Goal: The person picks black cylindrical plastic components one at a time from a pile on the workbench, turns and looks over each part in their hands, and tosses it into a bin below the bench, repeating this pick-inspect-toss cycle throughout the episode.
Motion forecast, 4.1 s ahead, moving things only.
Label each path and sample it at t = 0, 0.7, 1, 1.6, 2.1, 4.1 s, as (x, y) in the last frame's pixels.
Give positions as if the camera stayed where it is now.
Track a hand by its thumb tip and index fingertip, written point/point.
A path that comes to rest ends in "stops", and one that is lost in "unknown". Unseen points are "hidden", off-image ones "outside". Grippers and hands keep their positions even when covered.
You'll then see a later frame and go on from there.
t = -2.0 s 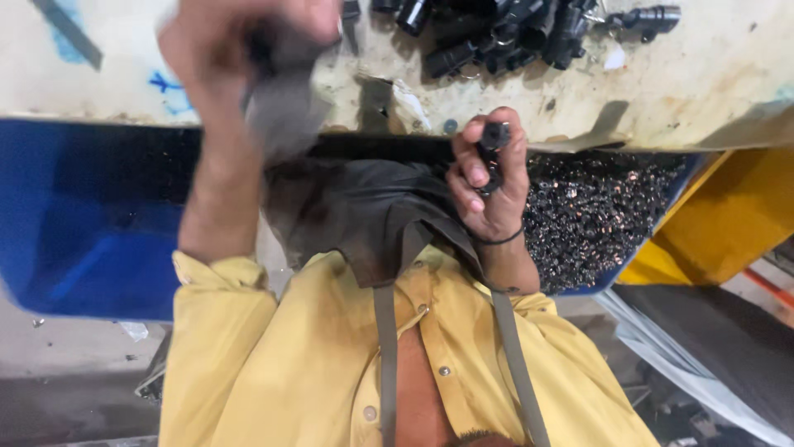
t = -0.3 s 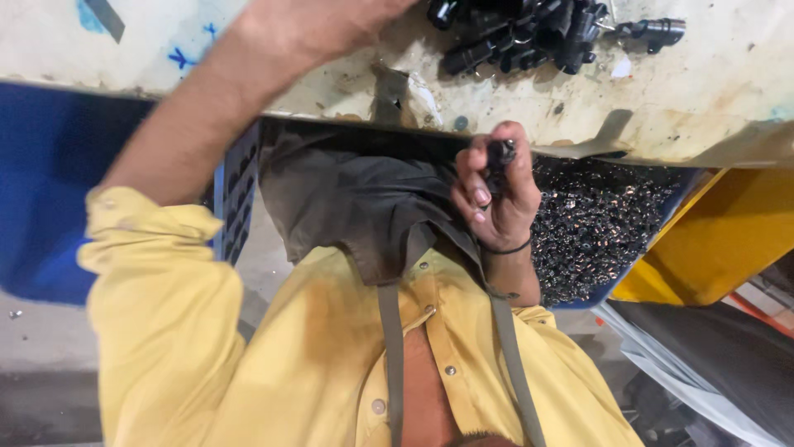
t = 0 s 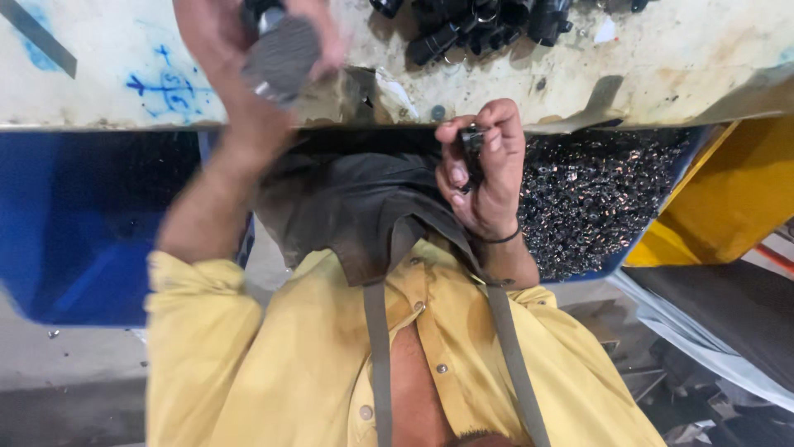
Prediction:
black cylindrical plastic housing: (263, 17) (403, 191) hidden hidden hidden hidden
handful of small black inserts: (470, 149) hidden hidden (430, 116) (459, 131) (456, 145)
left hand: (308, 51)/(277, 5) (420, 201)/(422, 117) (370, 215)/(399, 132) (151, 36)/outside outside outside
right hand: (503, 137)/(487, 129) (410, 195)/(420, 179) (392, 195)/(390, 184) (443, 103)/(424, 74) (493, 104)/(467, 102) (481, 136)/(465, 120)

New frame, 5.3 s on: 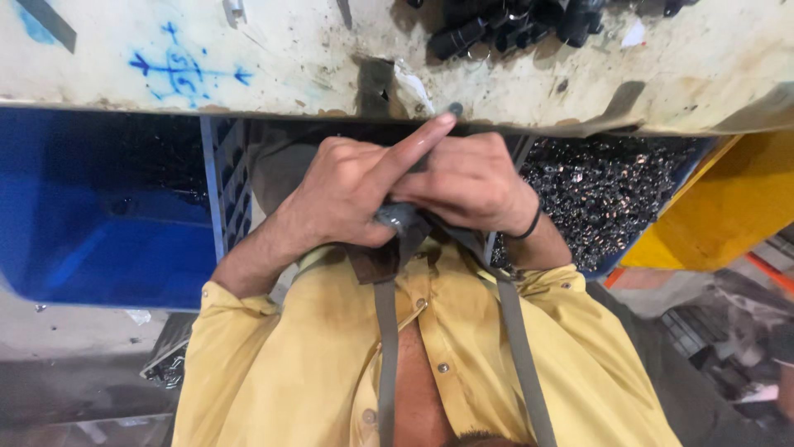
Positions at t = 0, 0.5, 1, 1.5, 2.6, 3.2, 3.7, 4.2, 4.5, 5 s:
black cylindrical plastic housing: hidden hidden outside (413, 178) hidden hidden hidden hidden hidden hidden
black cylindrical plastic housing: hidden hidden hidden hidden hidden outside (368, 156) (423, 189) hidden hidden
handful of small black inserts: hidden (470, 177) (503, 167) (483, 190) (476, 145) (500, 132) (479, 162) (476, 153) (475, 149) (472, 142)
left hand: (395, 206)/(432, 116) (168, 139)/(146, 136) (398, 17)/outside (442, 201)/(440, 151) (174, 123)/(134, 111) (377, 20)/outside (407, 192)/(406, 162) (436, 187)/(463, 124) (403, 209)/(447, 124) (187, 135)/(144, 125)
right hand: (407, 197)/(402, 184) (488, 152)/(443, 159) (536, 160)/(504, 120) (488, 210)/(503, 184) (498, 110)/(464, 136) (527, 132)/(510, 105) (510, 158)/(498, 141) (429, 189)/(438, 182) (421, 200)/(411, 188) (499, 134)/(471, 122)

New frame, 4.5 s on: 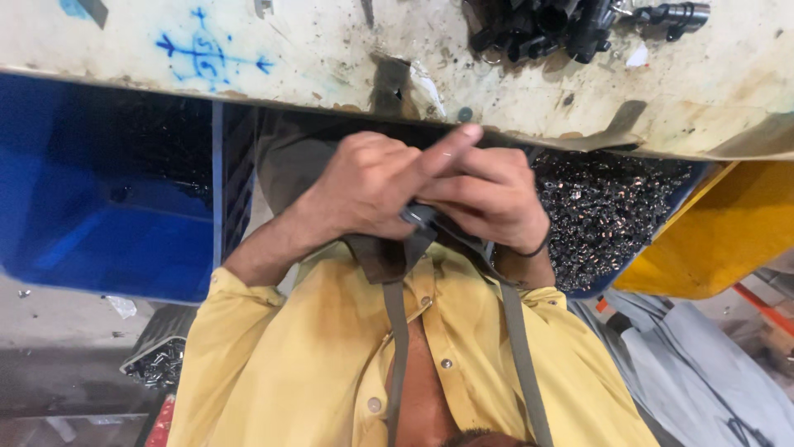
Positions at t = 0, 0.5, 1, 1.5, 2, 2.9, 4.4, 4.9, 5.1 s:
black cylindrical plastic housing: hidden hidden hidden (408, 156) (430, 150) hidden hidden hidden hidden
black cylindrical plastic housing: hidden hidden hidden hidden hidden hidden outside (251, 86) (106, 178)
handful of small black inserts: (489, 155) (486, 148) (506, 163) (489, 168) (493, 173) hidden hidden hidden hidden
handful of small black inserts: hidden hidden hidden hidden hidden hidden (617, 238) (642, 215) (603, 169)
left hand: (413, 209)/(465, 126) (206, 121)/(165, 108) (384, 6)/outside (437, 169)/(430, 143) (423, 170)/(444, 127) outside (357, 14)/outside (272, 86)/(237, 46) (124, 125)/(95, 135)
right hand: (431, 201)/(423, 188) (513, 142)/(487, 128) (539, 168)/(501, 141) (520, 173)/(517, 149) (490, 195)/(527, 182) (624, 165)/(657, 160) (666, 219)/(668, 211) (675, 207)/(680, 191) (635, 166)/(625, 160)

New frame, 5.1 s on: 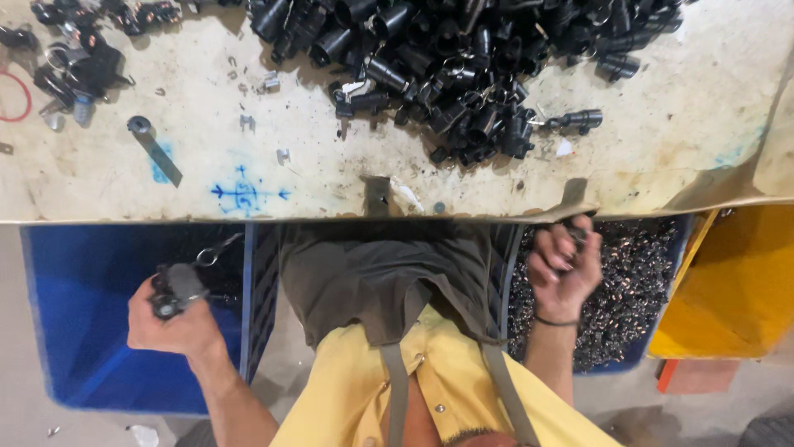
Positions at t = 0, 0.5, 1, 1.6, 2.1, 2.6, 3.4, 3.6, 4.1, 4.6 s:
black cylindrical plastic housing: (166, 296) (243, 289) (415, 265) (413, 272) hidden hidden hidden hidden hidden hidden
handful of small black inserts: (571, 238) (443, 227) hidden hidden (461, 223) (447, 229) (478, 231) (471, 237) (473, 240) (480, 248)
left hand: (184, 254)/(163, 264) (280, 280)/(251, 251) (418, 284)/(439, 214) (417, 287)/(444, 215) (281, 248)/(235, 224) (346, 176)/(314, 143) (366, 195)/(361, 165) (246, 115)/(218, 71) (305, 29)/outside (425, 130)/(470, 113)
right hand: (597, 232)/(585, 228) (452, 233)/(447, 210) (431, 276)/(423, 271) (421, 273)/(420, 271) (451, 219)/(448, 202) (464, 205)/(442, 206) (494, 214)/(478, 204) (483, 216)/(469, 207) (478, 223)/(470, 212) (490, 231)/(483, 228)

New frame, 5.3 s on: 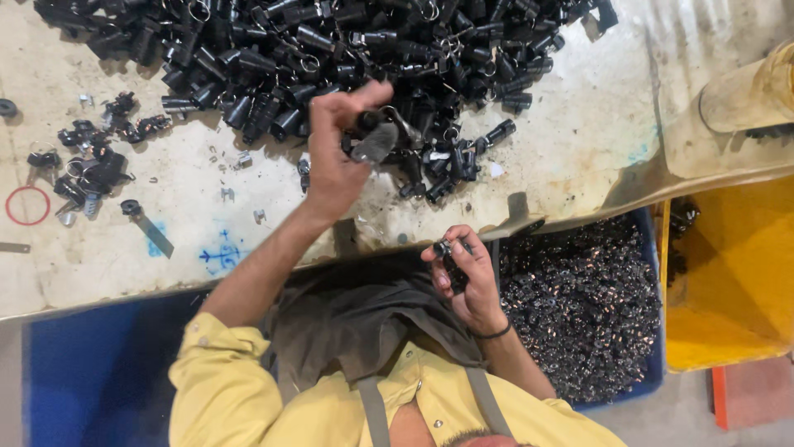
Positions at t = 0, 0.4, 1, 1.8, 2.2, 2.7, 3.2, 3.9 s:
black cylindrical plastic housing: (368, 122) (390, 248) hidden hidden hidden hidden hidden hidden
black cylindrical plastic housing: hidden hidden hidden hidden (319, 165) (388, 265) (391, 273) hidden
handful of small black inserts: (450, 263) (451, 254) (442, 253) (431, 253) (450, 250) hidden hidden (431, 218)
left hand: (392, 141)/(368, 121) (412, 258)/(403, 236) (393, 303)/(406, 230) (312, 200)/(312, 161) (334, 185)/(318, 153) (397, 276)/(394, 226) (401, 290)/(407, 216) (219, 304)/(198, 290)
right hand: (458, 243)/(452, 239) (443, 251)/(447, 243) (399, 290)/(395, 280) (445, 242)/(420, 219) (462, 244)/(450, 226) (408, 261)/(409, 255) (402, 278)/(400, 266) (439, 196)/(420, 187)

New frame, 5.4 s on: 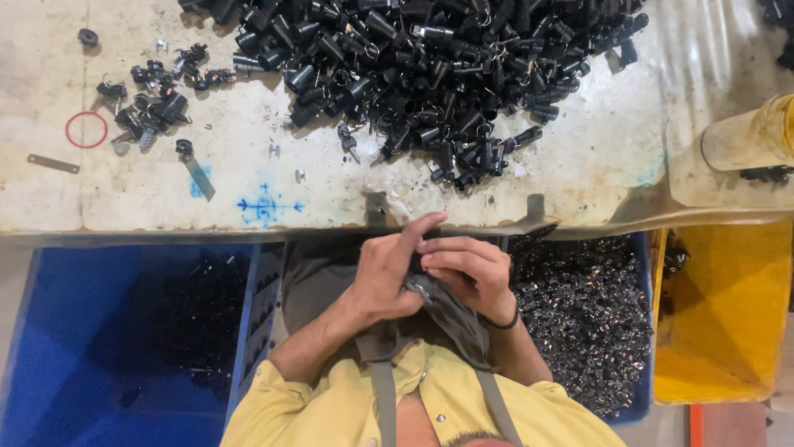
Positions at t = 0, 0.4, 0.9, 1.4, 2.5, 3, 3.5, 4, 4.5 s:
black cylindrical plastic housing: hidden hidden hidden hidden (388, 226) (412, 239) hidden hidden hidden
handful of small black inserts: hidden hidden hidden (444, 217) (442, 227) (443, 222) (445, 217) (446, 212) (471, 221)
left hand: (423, 278)/(441, 212) (425, 268)/(438, 205) (413, 278)/(436, 202) (250, 273)/(213, 262) (411, 234)/(406, 218) (424, 252)/(433, 192) (371, 266)/(367, 203) (260, 249)/(230, 240) (404, 169)/(428, 126)
right hand: (429, 267)/(433, 259) (438, 256)/(442, 248) (425, 264)/(420, 251) (453, 197)/(433, 195) (454, 231)/(452, 217) (422, 243)/(425, 231) (404, 258)/(391, 245) (453, 193)/(432, 189) (482, 210)/(468, 196)

